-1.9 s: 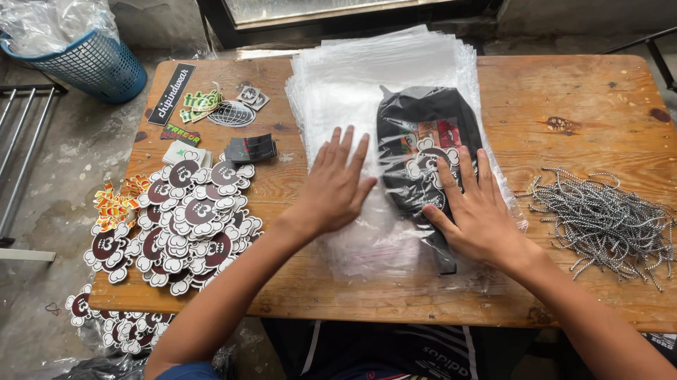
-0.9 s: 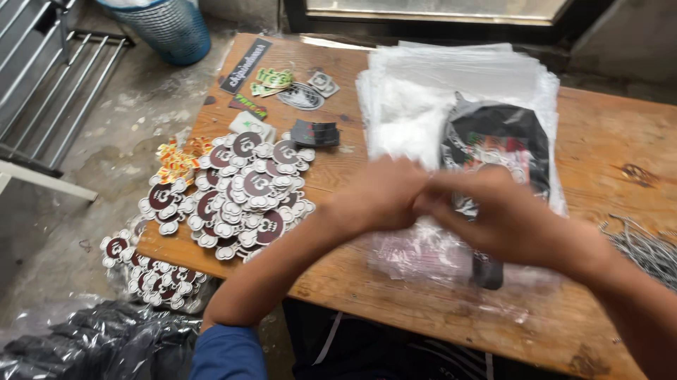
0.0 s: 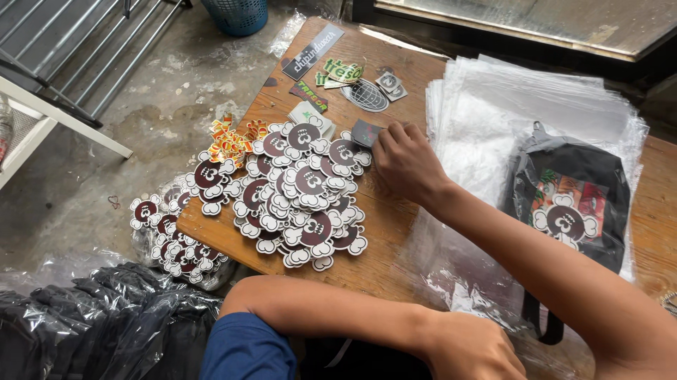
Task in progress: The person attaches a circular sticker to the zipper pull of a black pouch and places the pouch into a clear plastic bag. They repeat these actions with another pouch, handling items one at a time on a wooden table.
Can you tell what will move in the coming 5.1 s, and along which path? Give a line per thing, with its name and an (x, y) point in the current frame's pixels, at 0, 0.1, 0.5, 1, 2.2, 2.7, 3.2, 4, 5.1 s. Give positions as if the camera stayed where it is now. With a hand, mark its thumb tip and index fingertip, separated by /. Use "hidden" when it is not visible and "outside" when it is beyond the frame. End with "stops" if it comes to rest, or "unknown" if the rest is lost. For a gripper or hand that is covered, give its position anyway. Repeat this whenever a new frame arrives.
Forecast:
clear plastic bag: (524, 211) (524, 211) (524, 211) (521, 207) (516, 217) (520, 220) (524, 221) (542, 193) (532, 185)
small dark label card: (366, 133) (367, 133) (446, 115) (676, 338) hidden hidden hidden hidden hidden
left hand: outside/(495, 379) outside outside/(545, 367) (511, 315)/(547, 307) (465, 292)/(525, 280) (438, 292)/(451, 277) (443, 268)/(490, 266) (486, 215)/(486, 219) (466, 194)/(453, 193)
right hand: (381, 150)/(386, 150) (378, 150)/(381, 144) (474, 133)/(468, 129) outside (504, 279)/(580, 252) outside (641, 367)/(640, 340) outside/(646, 299) (624, 259)/(608, 281)

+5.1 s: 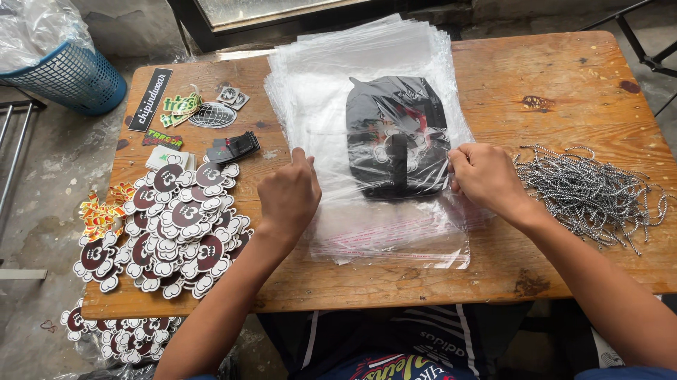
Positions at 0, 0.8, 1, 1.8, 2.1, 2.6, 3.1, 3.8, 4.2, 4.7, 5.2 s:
black pouch with colorful print and skull tag: (399, 137) (395, 132) (397, 122) (385, 224) (238, 373) outside outside outside hidden hidden hidden
clear plastic bag: (376, 127) (375, 123) (373, 119) (419, 173) (230, 357) outside outside outside hidden hidden hidden
left hand: (309, 162)/(300, 166) (370, 188)/(387, 165) (378, 171)/(393, 150) (280, 246)/(291, 238) outside outside outside outside (320, 355)/(327, 346) (515, 377)/outside outside
right hand: (451, 152)/(452, 175) (428, 178)/(433, 148) (407, 168)/(405, 150) (467, 248)/(458, 190) (292, 351)/(283, 319) outside outside outside/(180, 374) (371, 355)/(361, 329) outside outside

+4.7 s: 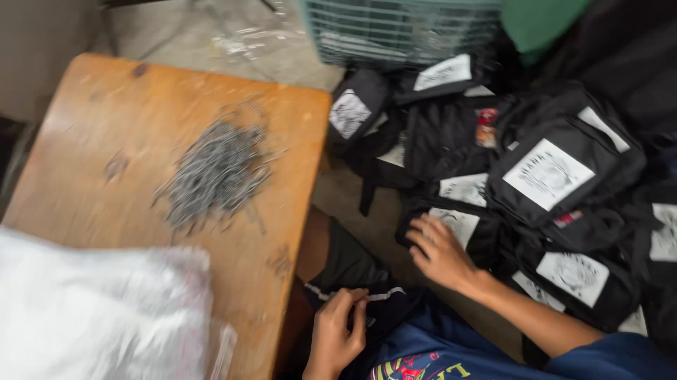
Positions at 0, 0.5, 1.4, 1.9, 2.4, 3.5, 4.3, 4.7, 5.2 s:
black pouch with white Shanks print: (450, 227) (453, 219) outside outside outside outside outside outside (37, 364)
left hand: (361, 302)/(369, 295) (383, 269)/(391, 265) outside outside outside outside outside outside outside
right hand: (411, 246)/(409, 235) (460, 209)/(462, 200) outside outside outside outside outside outside outside

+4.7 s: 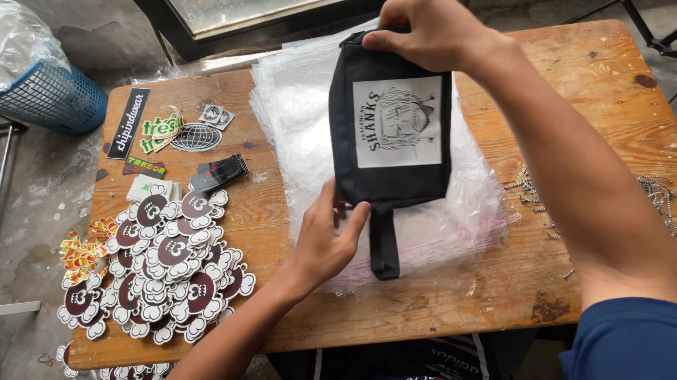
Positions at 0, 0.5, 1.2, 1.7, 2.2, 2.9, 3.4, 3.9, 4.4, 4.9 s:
black-and-white string: hidden hidden (583, 161) (556, 138) hidden hidden hidden hidden (442, 138) (420, 183)
round skull-and-crossbones tag: hidden hidden hidden hidden hidden (164, 268) (145, 287) (276, 262) (393, 180) (392, 193)
left hand: (364, 206)/(357, 186) (356, 205)/(347, 178) (470, 342)/(465, 335) (418, 350)/(426, 342) outside outside outside (269, 278)/(341, 281) (381, 170)/(375, 166) (390, 197)/(384, 205)
right hand: (365, 43)/(382, 46) (365, 51)/(385, 42) (582, 160)/(583, 159) (562, 136)/(562, 140) (334, 214)/(319, 220) (177, 298)/(185, 259) (152, 300)/(152, 287) (322, 257)/(310, 245) (456, 146)/(438, 140) (423, 186)/(423, 185)

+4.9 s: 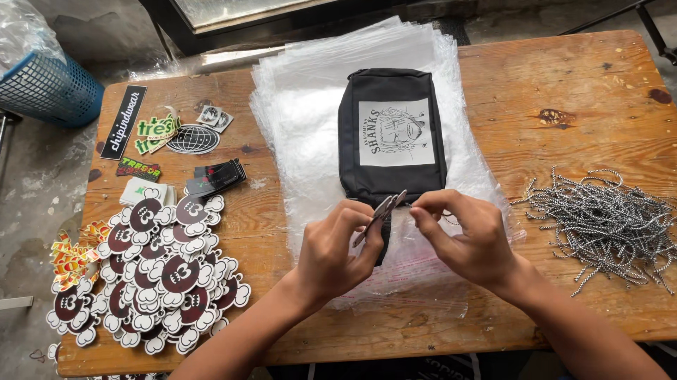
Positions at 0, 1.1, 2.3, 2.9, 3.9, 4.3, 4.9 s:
black-and-white string: (410, 205) (380, 200) (399, 206) (432, 203) (388, 237) (381, 237) (427, 220)
round skull-and-crossbones tag: (381, 215) (339, 242) (382, 236) (409, 244) (416, 270) (396, 274) (373, 280)
left hand: (379, 219)/(372, 228) (359, 214)/(353, 226) (368, 218)/(369, 230) (380, 235)/(381, 244) (375, 235)/(372, 233) (383, 238)/(383, 236) (353, 198)/(354, 199)
right hand: (414, 208)/(414, 208) (381, 207)/(381, 199) (400, 209)/(389, 206) (436, 185)/(434, 182) (405, 239)/(406, 238) (388, 242)/(389, 240) (438, 214)/(419, 203)

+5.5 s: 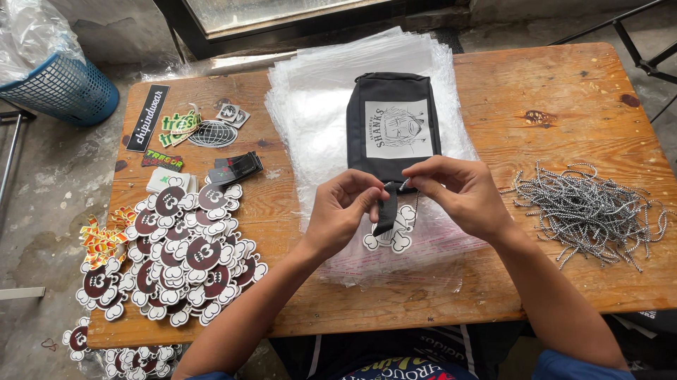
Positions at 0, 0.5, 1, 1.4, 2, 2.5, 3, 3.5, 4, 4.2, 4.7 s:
black-and-white string: (398, 187) (392, 190) (388, 190) (383, 194) (389, 196) (389, 199) (389, 202) (392, 201) (388, 201) stops
left hand: (378, 187)/(380, 184) (386, 194)/(387, 188) (388, 193)/(388, 189) (383, 193)/(383, 189) (381, 193)/(386, 185) (388, 199)/(391, 197) (381, 199)/(382, 204) (393, 202)/(398, 202) (383, 200)/(387, 203) stops
right hand: (412, 182)/(405, 174) (397, 188)/(393, 180) (392, 191)/(388, 184) (386, 199)/(385, 190) (399, 189)/(398, 192) (399, 191)/(392, 198) (400, 201)/(402, 204) (397, 195)/(393, 203) (392, 199)/(392, 199) (390, 204)/(387, 206) (392, 197)/(389, 200)

